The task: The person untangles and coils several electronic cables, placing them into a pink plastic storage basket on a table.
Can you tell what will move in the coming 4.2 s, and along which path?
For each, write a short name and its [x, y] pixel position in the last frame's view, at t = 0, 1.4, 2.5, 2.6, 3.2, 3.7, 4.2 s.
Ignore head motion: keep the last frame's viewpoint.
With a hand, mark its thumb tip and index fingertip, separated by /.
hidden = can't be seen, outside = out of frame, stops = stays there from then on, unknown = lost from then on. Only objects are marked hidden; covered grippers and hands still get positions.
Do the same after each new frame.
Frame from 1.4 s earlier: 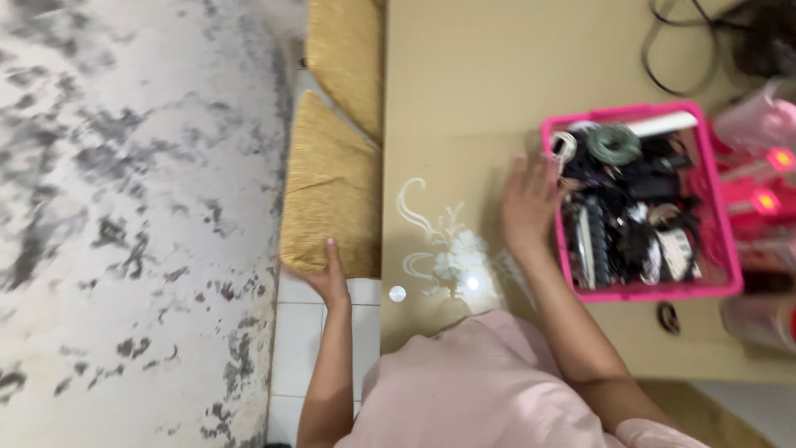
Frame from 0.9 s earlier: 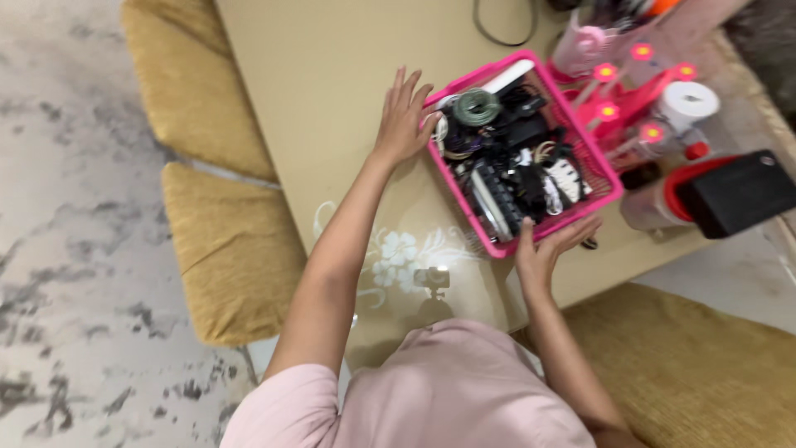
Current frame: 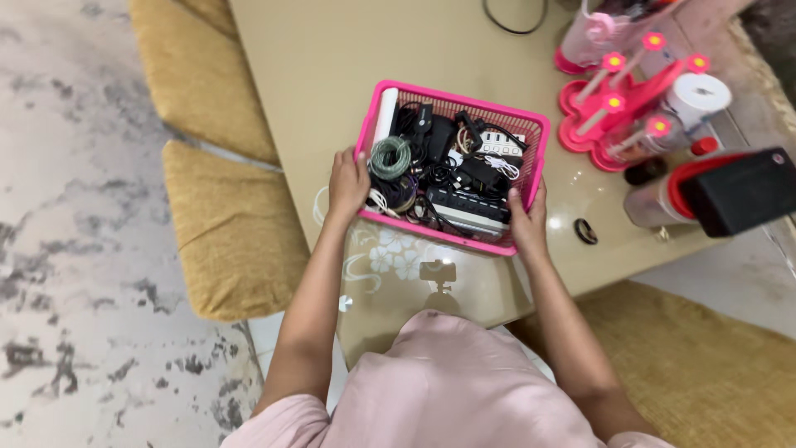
pink plastic basket of cables: [450, 168] [393, 254] [393, 254] [393, 254] [393, 254] [397, 258] [409, 278]
chair with mustard fabric cover: [678, 361] [664, 372] [661, 381] stops
left hand: [361, 154]/[356, 148] [578, 426]/[607, 371] [523, 353]/[533, 318] [496, 349]/[497, 311] [453, 378]/[445, 324] [438, 303]/[430, 280] [441, 328]/[438, 309]
right hand: [512, 191]/[532, 168] [724, 354]/outside [627, 325]/[699, 311] [547, 328]/[586, 292] [460, 373]/[442, 319] [458, 363]/[438, 311] [463, 358]/[443, 311]

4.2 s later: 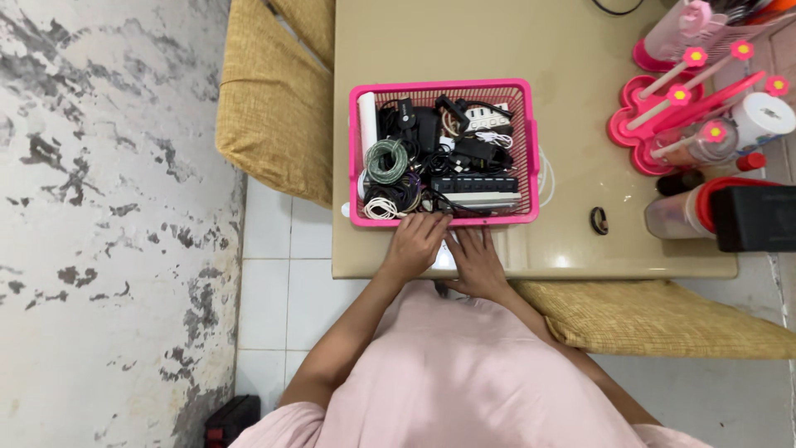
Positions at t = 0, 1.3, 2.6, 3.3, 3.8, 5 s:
pink plastic basket of cables: [443, 153] [433, 194] stops
left hand: [443, 235]/[449, 214] [393, 199]/[366, 162] [423, 214]/[405, 168] unknown
right hand: [445, 283]/[448, 231] [476, 209]/[505, 169] [449, 216]/[470, 180] unknown

